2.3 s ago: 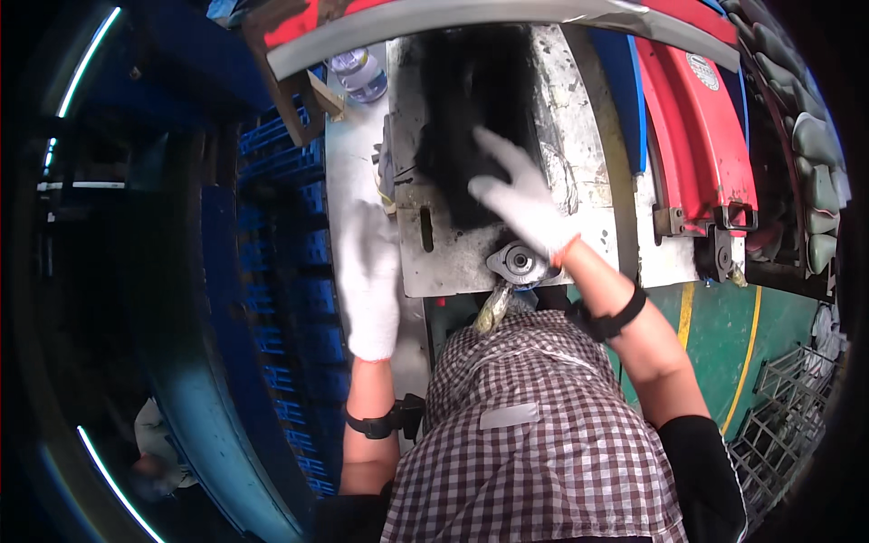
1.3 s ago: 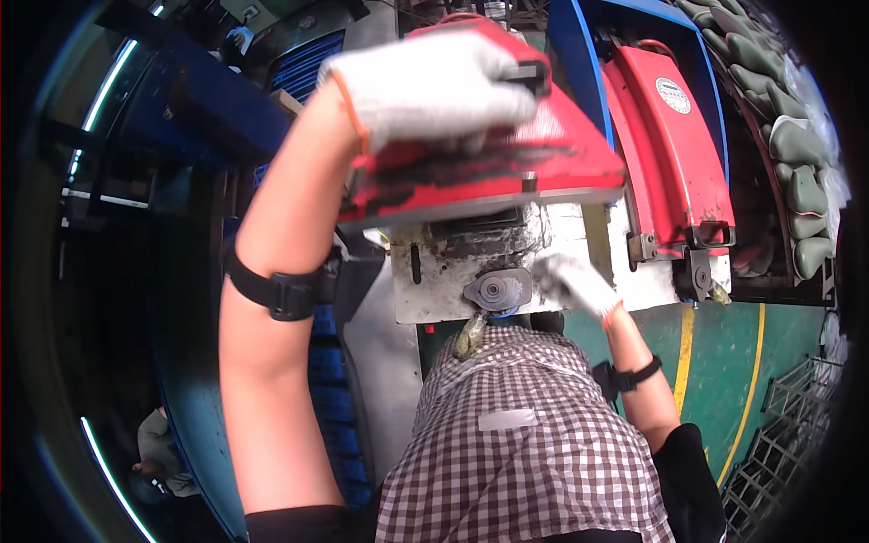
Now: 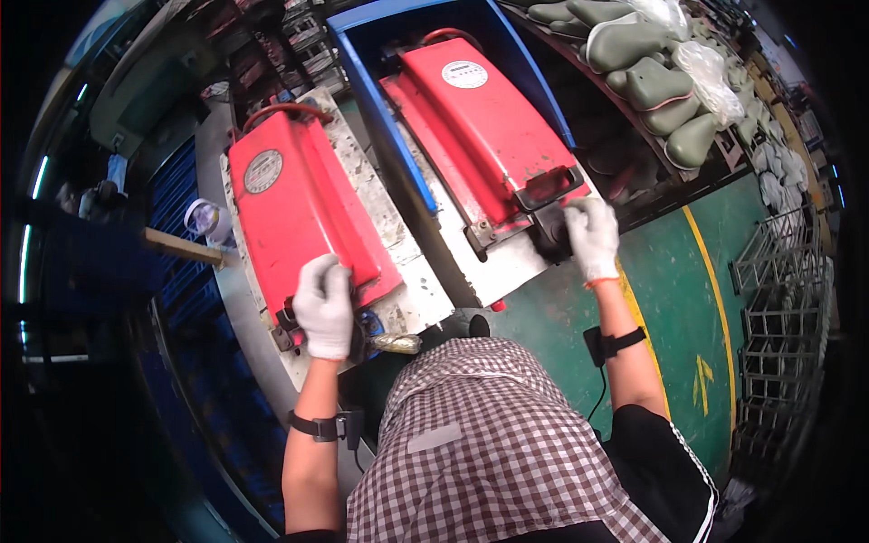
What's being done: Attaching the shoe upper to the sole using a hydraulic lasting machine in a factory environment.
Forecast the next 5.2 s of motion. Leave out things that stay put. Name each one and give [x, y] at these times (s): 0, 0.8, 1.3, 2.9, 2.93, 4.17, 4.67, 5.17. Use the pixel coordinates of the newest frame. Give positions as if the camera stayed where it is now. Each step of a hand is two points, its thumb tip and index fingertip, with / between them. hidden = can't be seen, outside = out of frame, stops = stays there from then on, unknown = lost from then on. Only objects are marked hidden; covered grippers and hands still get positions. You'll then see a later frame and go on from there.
red press lid: [296, 210] [301, 227] stops
red press lid: [482, 129] [509, 94] [536, 30] [440, 69] stops
metal press latch with taped handle: [361, 334] hidden hidden [339, 324] [346, 321] [346, 340] stops
black leather shoe: hidden hidden [501, 154] [274, 408] [271, 406] hidden hidden hidden
left hand: [337, 265]/[336, 259] [547, 165]/[571, 115] [494, 46]/[454, 0] [268, 409]/[268, 406] [266, 406]/[267, 405] [334, 357]/[334, 336] [484, 352]/[498, 352] [393, 358]/[397, 339]
right hand: [568, 215]/[570, 205] [526, 217]/[529, 193] [511, 148]/[517, 125] [362, 348]/[340, 342] [371, 346]/[347, 340] [334, 375]/[325, 371] [333, 394]/[332, 390] [337, 403]/[337, 400]

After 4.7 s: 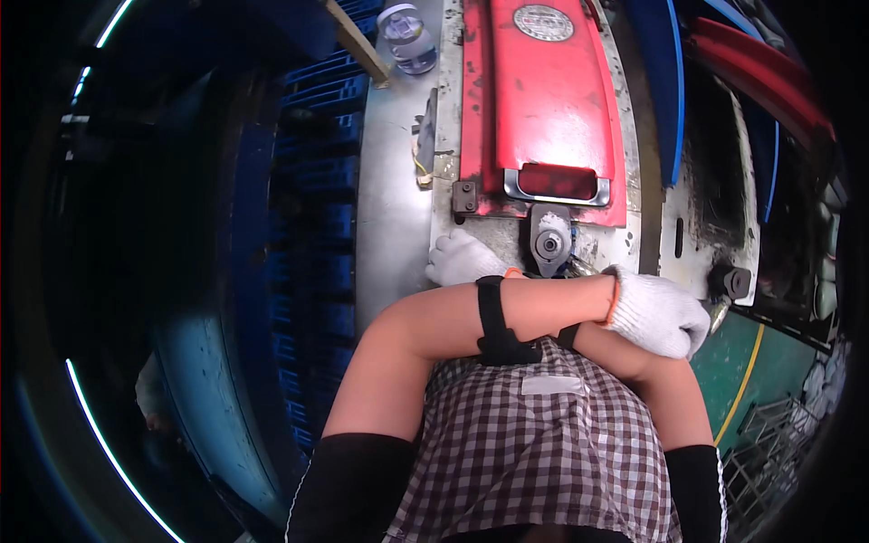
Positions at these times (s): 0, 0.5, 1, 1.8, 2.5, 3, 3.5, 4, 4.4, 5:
left hand: [676, 350]/[679, 355] [631, 306]/[649, 289] [579, 294]/[591, 294] [406, 305]/[359, 281] [403, 295]/[355, 279] [400, 292]/[358, 282] [401, 291]/[359, 283] [399, 286]/[361, 279] [470, 203]/[437, 166] [559, 211]/[554, 188]
right hand: [443, 280]/[443, 275] [442, 292]/[441, 287] [460, 299]/[452, 294] [580, 249]/[584, 219] [587, 246]/[587, 224] [593, 244]/[598, 238] [590, 245]/[597, 246] stops

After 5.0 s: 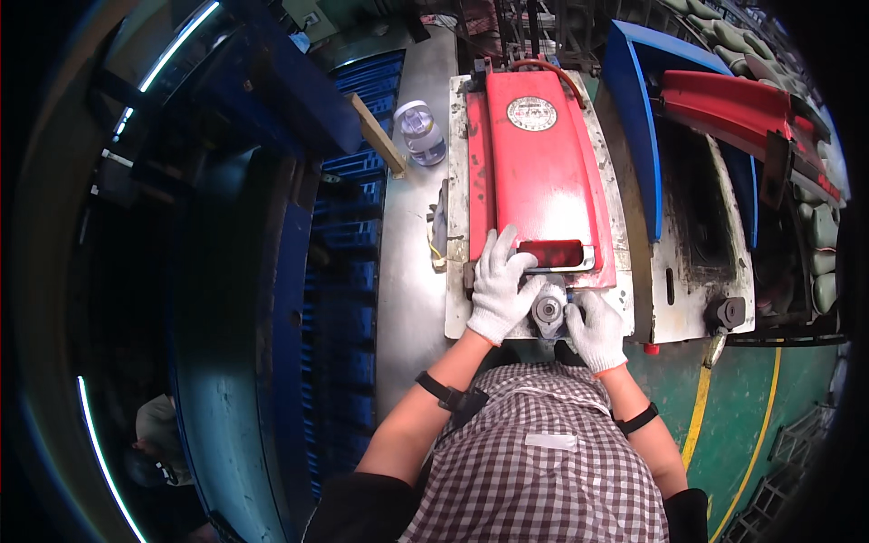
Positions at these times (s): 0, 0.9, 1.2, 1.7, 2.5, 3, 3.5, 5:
left hand: [538, 281]/[530, 261] [541, 280]/[534, 259] [540, 279]/[536, 255] [543, 280]/[538, 259] [547, 278]/[535, 246] [371, 380]/[353, 388] [308, 418]/[316, 413] [586, 334]/[575, 293]
right hand: [571, 306]/[577, 305] [576, 304]/[581, 304] [580, 303]/[582, 302] [586, 296]/[587, 291] [571, 296]/[570, 265] [576, 302]/[576, 269] [597, 302]/[596, 273] [619, 346]/[611, 286]

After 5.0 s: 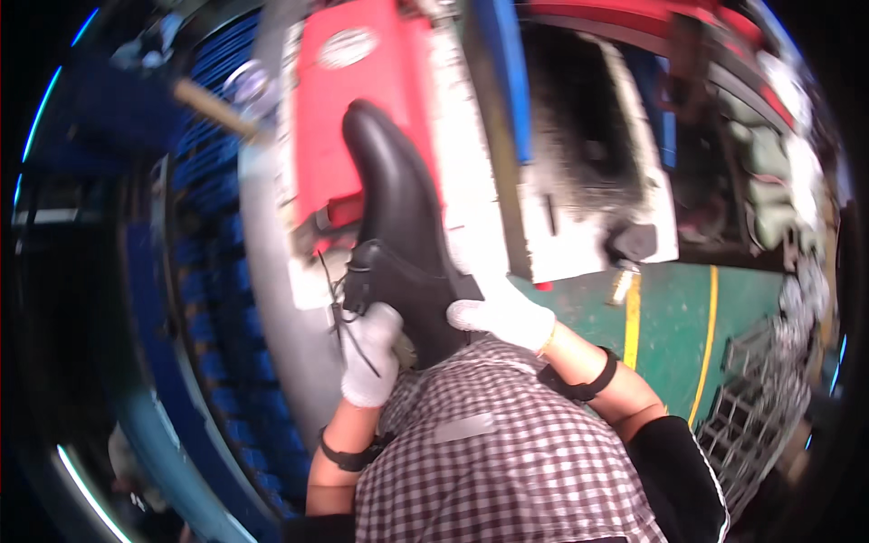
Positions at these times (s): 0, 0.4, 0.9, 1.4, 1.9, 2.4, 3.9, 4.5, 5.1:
red press lid: [356, 95] [356, 95] [356, 95] [356, 95] [356, 95] [356, 95] [356, 95] [347, 108] [335, 89]
red press lid: [652, 20] [652, 20] [694, 36] [682, 70] [604, 93] [597, 94] [595, 109] stops
black leather shoe: [405, 238] [581, 154] [580, 120] [595, 152] hidden hidden hidden hidden hidden
left hand: [390, 312]/[377, 258] [570, 117]/[529, 88] unknown
right hand: [437, 323]/[434, 237] [598, 191]/[609, 149] [576, 138]/[592, 105] [627, 172]/[650, 151] [618, 279]/[594, 281] [664, 272]/[652, 276] [349, 340]/[363, 355] [357, 296]/[362, 306] [385, 201]/[395, 179]

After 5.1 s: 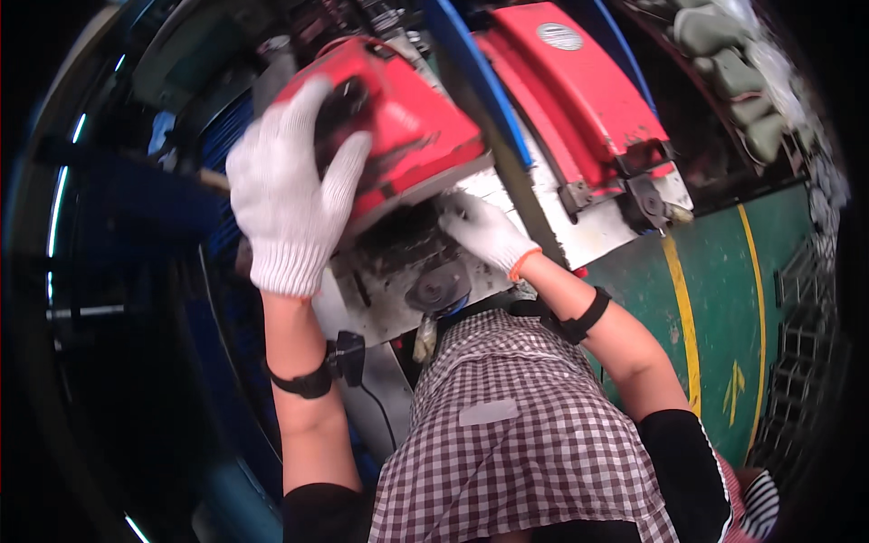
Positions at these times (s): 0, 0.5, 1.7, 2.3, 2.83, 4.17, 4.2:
red press lid: [387, 136] [304, 108] stops
metal press latch with taped handle: [440, 288] [440, 288] [440, 288] [419, 300] [421, 299] [428, 313] [431, 311]
black leather shoe: [407, 228] [378, 184] [358, 282] [320, 355] [281, 357] hidden hidden
left hand: [359, 139]/[329, 89] [310, 287]/[263, 260] [322, 282]/[349, 258] [298, 354]/[300, 350] [263, 337]/[263, 348] [363, 300]/[340, 289] [359, 300]/[337, 290]
right hand: [440, 221]/[442, 203] [386, 180]/[391, 149] [400, 293]/[380, 262] [419, 294]/[410, 283] [425, 290]/[413, 280] [416, 290]/[425, 286] [414, 292]/[423, 287]

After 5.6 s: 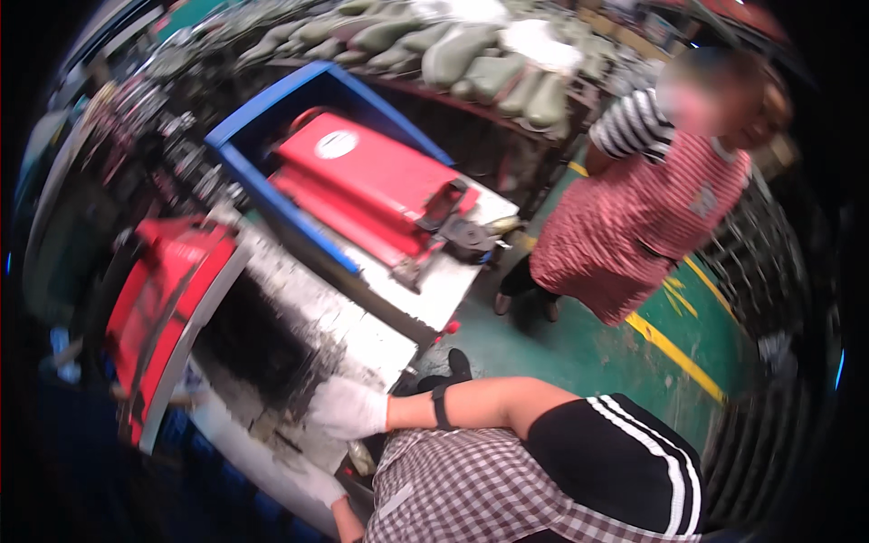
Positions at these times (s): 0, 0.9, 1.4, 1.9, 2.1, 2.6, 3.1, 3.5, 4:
red press lid: [166, 312] [166, 312] [166, 312] [166, 312] [166, 312] [166, 312] [200, 323] [240, 332] [245, 326]
metal press latch with taped handle: [348, 432] [340, 431] [335, 418] [329, 412] stops
black leather shoe: hidden hidden outside outside [286, 480] [250, 347] [268, 351] hidden hidden
left hand: [296, 455]/[275, 456] outside outside outside [321, 510]/[317, 489] [181, 470]/[122, 464] [159, 297]/[147, 275] [283, 366]/[279, 377] [322, 384]/[310, 384]
right hand: [328, 426]/[334, 420] [342, 407]/[332, 406] [349, 400]/[337, 398] [332, 448]/[322, 444] [328, 486]/[288, 451] [272, 369]/[250, 333] [302, 348]/[292, 316] [400, 416]/[392, 413] [354, 453]/[357, 468]

